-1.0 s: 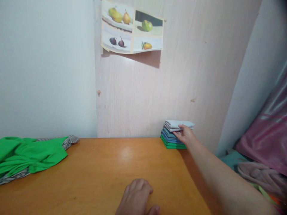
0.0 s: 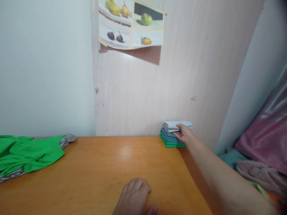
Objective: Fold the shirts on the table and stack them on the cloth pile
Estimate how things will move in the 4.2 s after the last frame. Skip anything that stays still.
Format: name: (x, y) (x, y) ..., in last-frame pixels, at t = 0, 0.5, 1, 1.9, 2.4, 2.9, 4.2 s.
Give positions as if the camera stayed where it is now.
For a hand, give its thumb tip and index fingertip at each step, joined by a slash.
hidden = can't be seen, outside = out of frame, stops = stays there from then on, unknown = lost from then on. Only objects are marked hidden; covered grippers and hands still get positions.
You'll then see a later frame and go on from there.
left hand: (157, 210)/(151, 197) (156, 211)/(150, 197) (154, 211)/(151, 197) (152, 212)/(150, 201) (150, 214)/(150, 201) (151, 209)/(151, 198) (151, 210)/(151, 198)
right hand: (177, 126)/(178, 125) (186, 123)/(186, 124) unknown

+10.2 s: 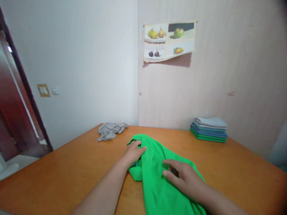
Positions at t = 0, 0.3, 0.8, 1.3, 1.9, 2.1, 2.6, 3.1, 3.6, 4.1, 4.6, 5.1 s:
green polo shirt: hidden (159, 178) (160, 180) (167, 185) (176, 183) (177, 184) (174, 190) stops
right hand: (164, 174)/(162, 165) (165, 174)/(161, 163) (166, 168)/(163, 160) (174, 157)/(173, 161) (202, 143)/(200, 146) (203, 143)/(204, 140) (171, 165)/(169, 165) (170, 167)/(167, 167) (169, 165)/(167, 166) (168, 161)/(171, 166) (170, 167)/(171, 167) (172, 172)/(171, 171)

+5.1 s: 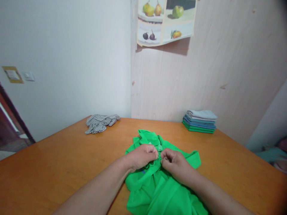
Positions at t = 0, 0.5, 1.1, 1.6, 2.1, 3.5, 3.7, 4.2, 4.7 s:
left hand: (157, 158)/(156, 159) (157, 158)/(158, 160) (159, 160)/(159, 160) (158, 163)/(159, 156) (159, 150)/(158, 151) (157, 157)/(158, 153) (158, 157)/(158, 154) (158, 160)/(158, 158) (160, 160)/(161, 157)
right hand: (164, 163)/(162, 162) (163, 163)/(163, 163) (164, 161)/(164, 163) (164, 160)/(163, 162) (164, 155)/(165, 158) (164, 155)/(162, 156) (165, 154)/(165, 159) (164, 156)/(165, 160) (165, 157)/(165, 159)

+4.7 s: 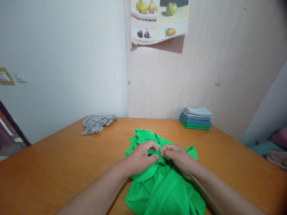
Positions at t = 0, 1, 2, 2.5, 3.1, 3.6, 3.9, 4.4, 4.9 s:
green polo shirt: (162, 178) (163, 180) (164, 181) (164, 181) (164, 181) (164, 180) (167, 178) (171, 177) (168, 174)
left hand: (157, 158)/(158, 155) (155, 155)/(155, 153) (157, 154)/(156, 151) (156, 160)/(155, 154) (155, 157)/(155, 158) (151, 144)/(151, 142) (142, 135)/(141, 139) (140, 149)/(139, 149) (146, 143)/(141, 147)
right hand: (162, 154)/(162, 156) (159, 157)/(160, 160) (160, 155)/(161, 157) (161, 151)/(162, 155) (160, 154)/(161, 157) (166, 144)/(167, 148) (179, 136)/(180, 139) (182, 135)/(183, 137) (171, 148)/(173, 144)

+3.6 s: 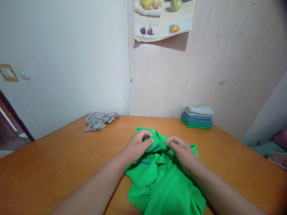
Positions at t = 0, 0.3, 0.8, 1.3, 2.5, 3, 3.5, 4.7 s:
green polo shirt: (165, 176) (167, 174) (172, 174) (168, 171) (165, 147) (167, 146) (164, 139) (161, 171)
left hand: (152, 141)/(152, 140) (144, 132)/(142, 136) (142, 146)/(140, 146) (148, 141)/(142, 144) (125, 122)/(116, 117) (136, 131)/(132, 126) unknown
right hand: (167, 141)/(169, 146) (180, 135)/(182, 137) (184, 133)/(184, 135) (172, 146)/(174, 142) unknown

